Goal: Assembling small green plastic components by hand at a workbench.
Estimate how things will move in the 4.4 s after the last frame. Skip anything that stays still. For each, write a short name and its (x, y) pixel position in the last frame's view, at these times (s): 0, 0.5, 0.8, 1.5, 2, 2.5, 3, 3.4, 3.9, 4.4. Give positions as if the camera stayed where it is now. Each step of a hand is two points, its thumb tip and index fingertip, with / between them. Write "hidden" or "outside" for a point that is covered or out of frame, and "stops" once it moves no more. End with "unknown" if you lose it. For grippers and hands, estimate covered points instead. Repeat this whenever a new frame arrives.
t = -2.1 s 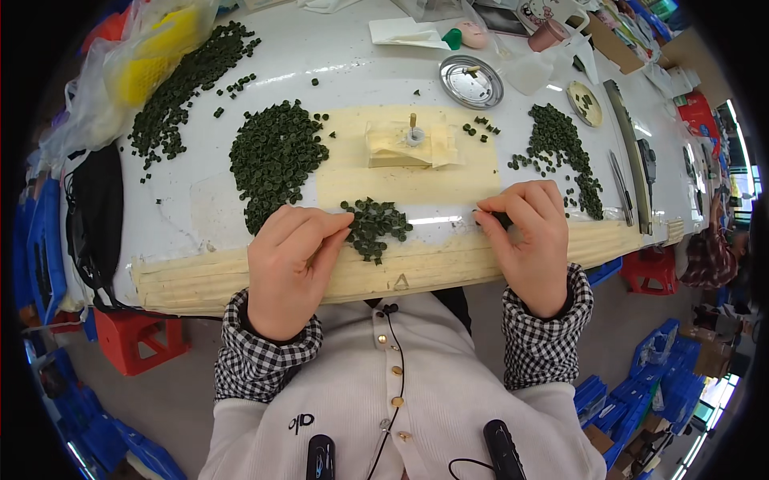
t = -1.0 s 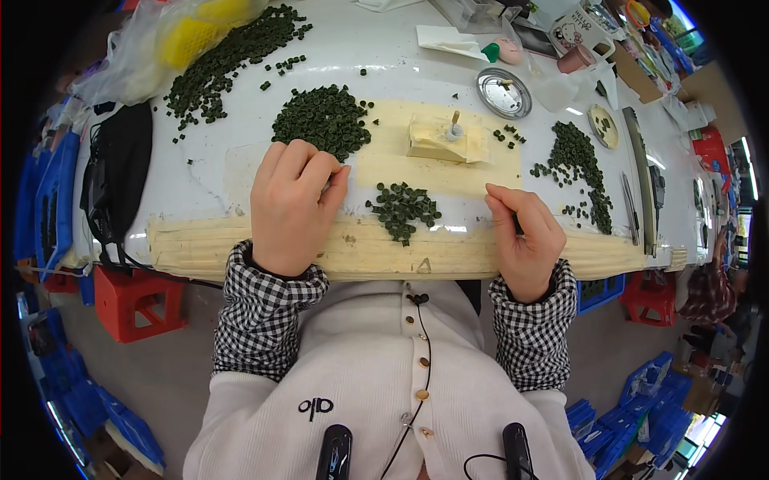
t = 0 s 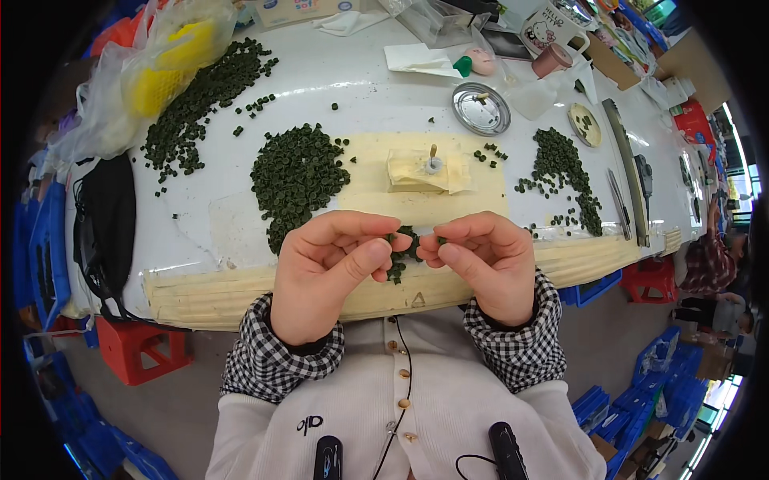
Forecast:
small round green insert: (441, 241) (405, 237) (408, 240) (407, 233) hidden hidden hidden hidden hidden hidden
right hand: (447, 254)/(437, 231) (419, 246)/(412, 226) (412, 252)/(409, 231) (415, 247)/(410, 222) (412, 259)/(404, 232) (411, 259)/(401, 232) (414, 262)/(401, 239) (415, 255)/(402, 228) (417, 258)/(399, 232) (455, 201)/(457, 171)

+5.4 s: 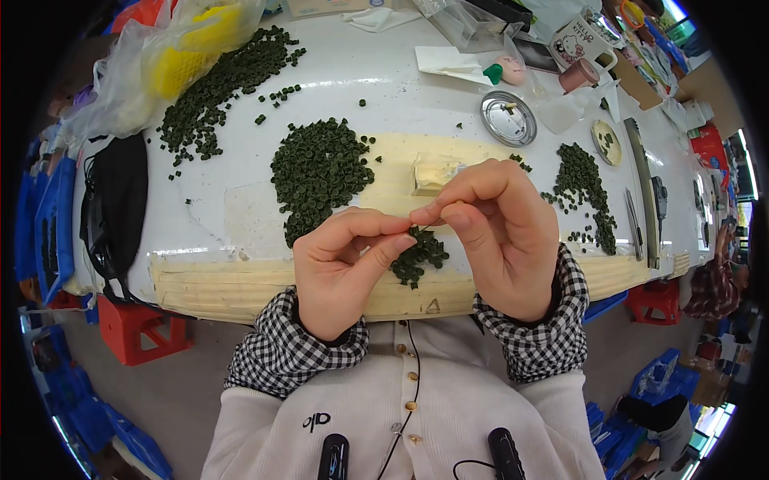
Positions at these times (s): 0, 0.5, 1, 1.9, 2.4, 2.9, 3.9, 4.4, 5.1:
thin glue applicator needle: (437, 222) (473, 170) (460, 160) stops
small green plastic housing: (413, 232) (413, 229) (408, 227) (415, 236) (400, 243) hidden hidden hidden hidden
bunch of small green inserts: hidden hidden hidden (566, 187) (566, 187) (566, 187) (516, 235) hidden hidden
left hand: (400, 244)/(402, 225) (400, 244)/(402, 223) (398, 240)/(400, 219) (403, 246)/(407, 228) (386, 251)/(390, 237) (381, 246)/(380, 236) (383, 242)/(381, 235) (358, 231)/(355, 221) (340, 260)/(344, 245)
right hand: (450, 207)/(447, 201) (478, 163)/(487, 160) (472, 158)/(480, 150) (434, 269)/(425, 234) (524, 255)/(531, 237) (568, 220)/(576, 203) (529, 222)/(526, 198) (494, 253)/(490, 234) (486, 252)/(488, 240)

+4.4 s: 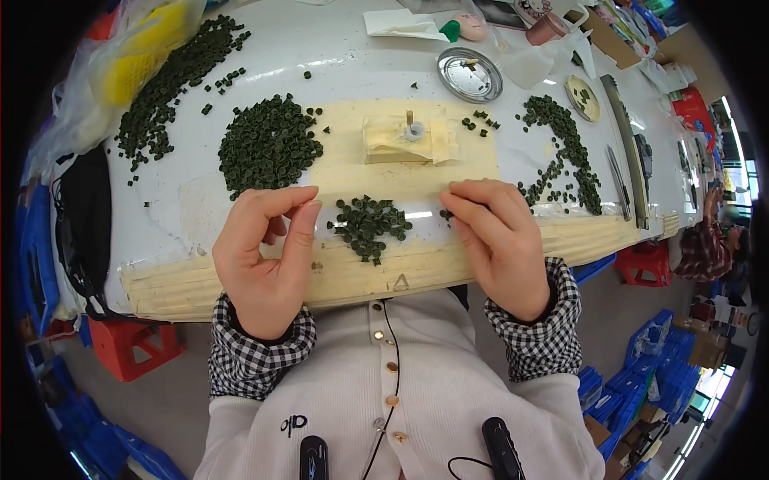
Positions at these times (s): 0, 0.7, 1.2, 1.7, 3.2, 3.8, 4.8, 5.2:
small green plastic housing: hidden (310, 232) (385, 234) (382, 217) (386, 217) (375, 210) (378, 213) (374, 207)
small round green insert: hidden (447, 210) (417, 229) (407, 219) (390, 219) hidden hidden hidden
left hand: (309, 209)/(305, 198) (298, 242)/(299, 226) (363, 247)/(368, 226) (367, 231)/(374, 203) (367, 235)/(374, 213) (359, 226)/(355, 196) (363, 227)/(366, 209) (360, 227)/(360, 203)
right hand: (466, 219)/(459, 199) (456, 218)/(456, 205) (425, 236)/(407, 210) (415, 232)/(403, 206) (394, 235)/(384, 199) (391, 240)/(378, 205) (397, 240)/(377, 211) (444, 147)/(450, 116)

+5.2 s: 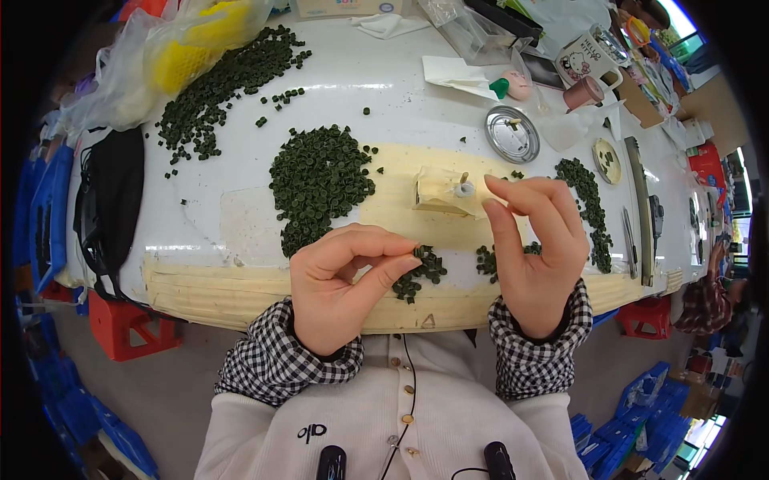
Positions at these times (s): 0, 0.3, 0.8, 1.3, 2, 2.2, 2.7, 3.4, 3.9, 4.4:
thin glue applicator needle: (464, 179) (461, 177) (455, 240) (447, 245) (471, 177) stops
small green plastic housing: (418, 252) (418, 251) (421, 251) (417, 253) (413, 244) (413, 244) (415, 247) (373, 268) hidden hidden
left hand: (403, 268)/(406, 247) (403, 266)/(406, 246) (405, 268)/(409, 247) (404, 266)/(408, 246) (398, 259)/(402, 238) (398, 259)/(402, 237) (399, 261)/(407, 245) (361, 278)/(361, 267) (321, 244)/(319, 235) (323, 235)/(322, 225)
right hand: (487, 207)/(498, 182) (471, 184)/(481, 170) (471, 231)/(468, 220) (467, 230)/(463, 222) (484, 205)/(490, 180) (442, 277)/(435, 241) (436, 279)/(424, 245) (487, 258)/(493, 253) (491, 251)/(494, 241) (487, 273)/(481, 250)

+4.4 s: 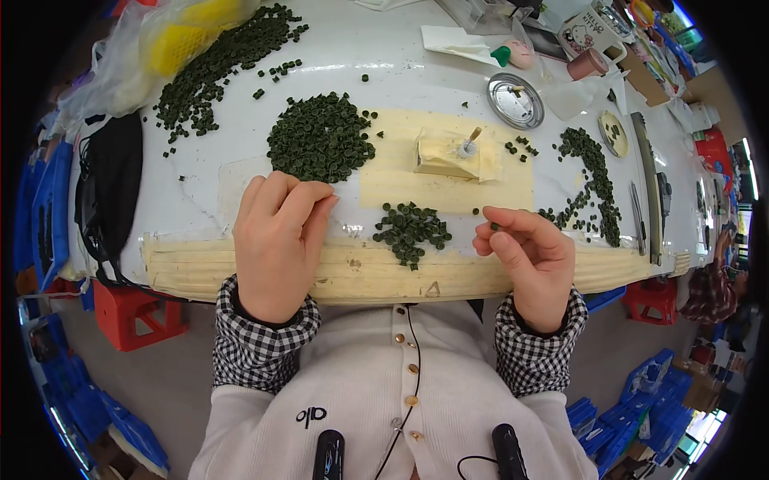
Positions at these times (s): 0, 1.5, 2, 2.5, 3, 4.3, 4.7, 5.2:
thin glue applicator needle: (475, 136) (475, 136) (475, 136) (475, 136) (475, 136) (517, 173) (453, 206) (491, 147)
small green plastic housing: (333, 196) (431, 223) (434, 226) (421, 213) (427, 216) stops
small round green insert: (494, 227) (441, 222) (439, 225) hidden hidden hidden hidden hidden
left hand: (321, 202)/(320, 191) (415, 237)/(419, 214) (417, 242)/(423, 222) (407, 226)/(409, 206) stops
right hand: (494, 238)/(487, 214) (443, 226)/(439, 199) (440, 232)/(440, 202) (440, 237)/(438, 196) (433, 248)/(429, 210) (515, 161)/(530, 154) (469, 193)/(471, 184) (501, 141)/(507, 143)

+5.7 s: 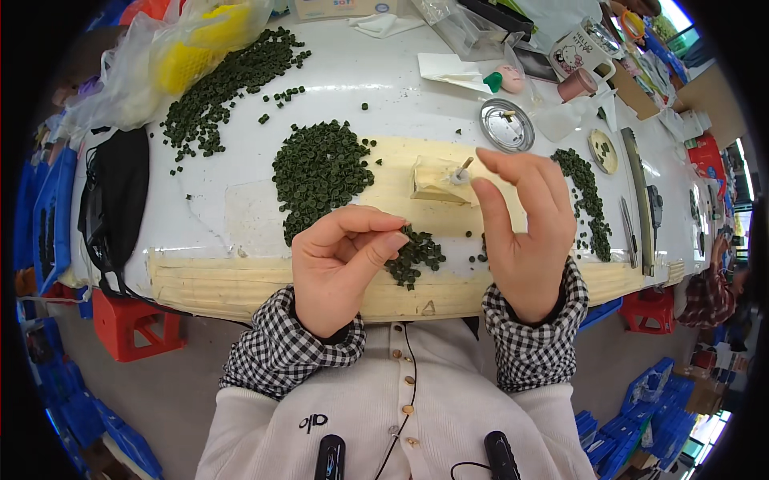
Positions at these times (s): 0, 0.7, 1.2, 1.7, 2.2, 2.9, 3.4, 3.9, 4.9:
small green plastic housing: (406, 230) (415, 237) (417, 240) (401, 251) hidden hidden hidden hidden hidden
small green plastic housing: hidden hidden hidden hidden hidden (344, 220) (412, 244) (410, 239) (406, 236)
small round green insert: hidden hidden hidden hidden hidden (457, 247) (448, 254) (444, 249) (414, 247)
left hand: (395, 243)/(398, 222) (400, 249)/(409, 229) (402, 252)/(411, 231) (385, 258)/(391, 245) (333, 234)/(334, 226) (333, 226)/(332, 217) (399, 246)/(409, 234) (396, 240)/(408, 224) (391, 239)/(399, 223)
right hand: (477, 190)/(482, 164) (434, 265)/(423, 231) (435, 265)/(423, 234) (497, 228)/(500, 215) (485, 233)/(492, 229) (462, 256)/(463, 238) (455, 263)/(441, 239) (450, 260)/(441, 241) (420, 254)/(420, 235)

